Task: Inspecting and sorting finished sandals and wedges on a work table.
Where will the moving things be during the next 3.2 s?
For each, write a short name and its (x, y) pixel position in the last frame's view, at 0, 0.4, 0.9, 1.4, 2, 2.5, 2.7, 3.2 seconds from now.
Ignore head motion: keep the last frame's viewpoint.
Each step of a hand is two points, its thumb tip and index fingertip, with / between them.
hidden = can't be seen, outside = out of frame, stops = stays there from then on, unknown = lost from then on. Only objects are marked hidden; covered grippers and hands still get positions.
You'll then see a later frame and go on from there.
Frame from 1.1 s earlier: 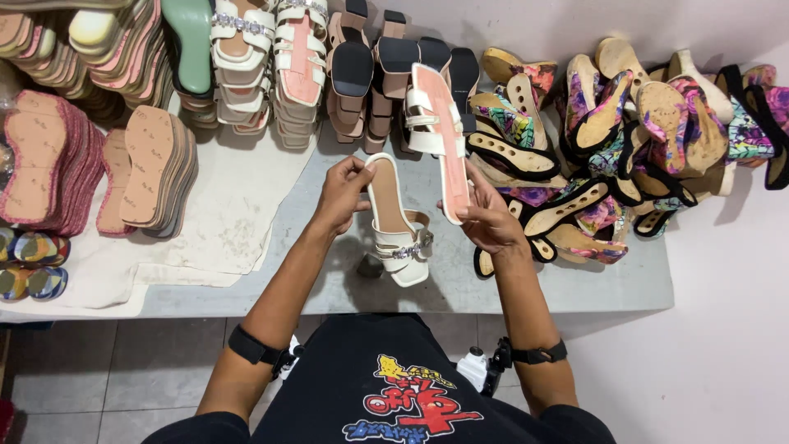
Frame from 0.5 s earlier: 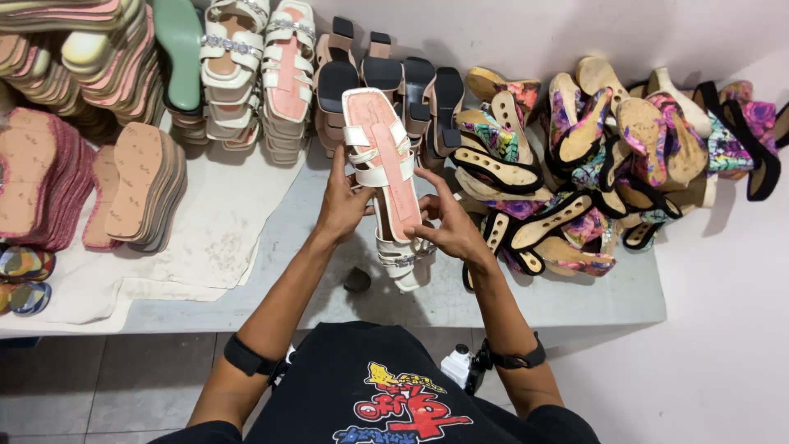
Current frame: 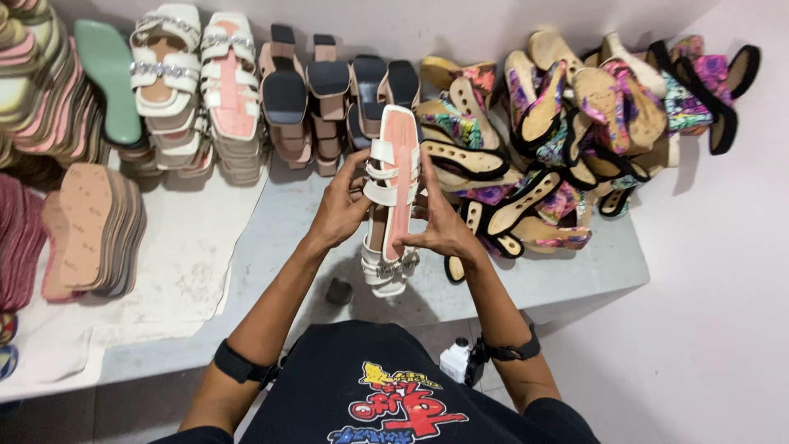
white sandal with pink insole: (396, 181) (408, 153) (390, 156) (397, 186) (387, 198) (381, 204) (381, 205) (380, 215)
white rhinestone sandal with tan insole: (383, 242) (388, 232) (377, 230) (366, 237) (376, 219) hidden hidden hidden
left hand: (381, 188)/(376, 152) (383, 182)/(371, 121) (367, 177)/(352, 124) (377, 189)/(376, 154) (365, 204)/(369, 176) (379, 215)/(368, 185) (372, 207)/(367, 194) (371, 221)/(365, 205)
right hand: (390, 246)/(423, 149) (399, 217)/(438, 129) (380, 225)/(425, 136) (399, 194)/(430, 135) (390, 208)/(399, 178) (387, 217)/(385, 186) (387, 217)/(388, 187) (386, 228)/(395, 182)

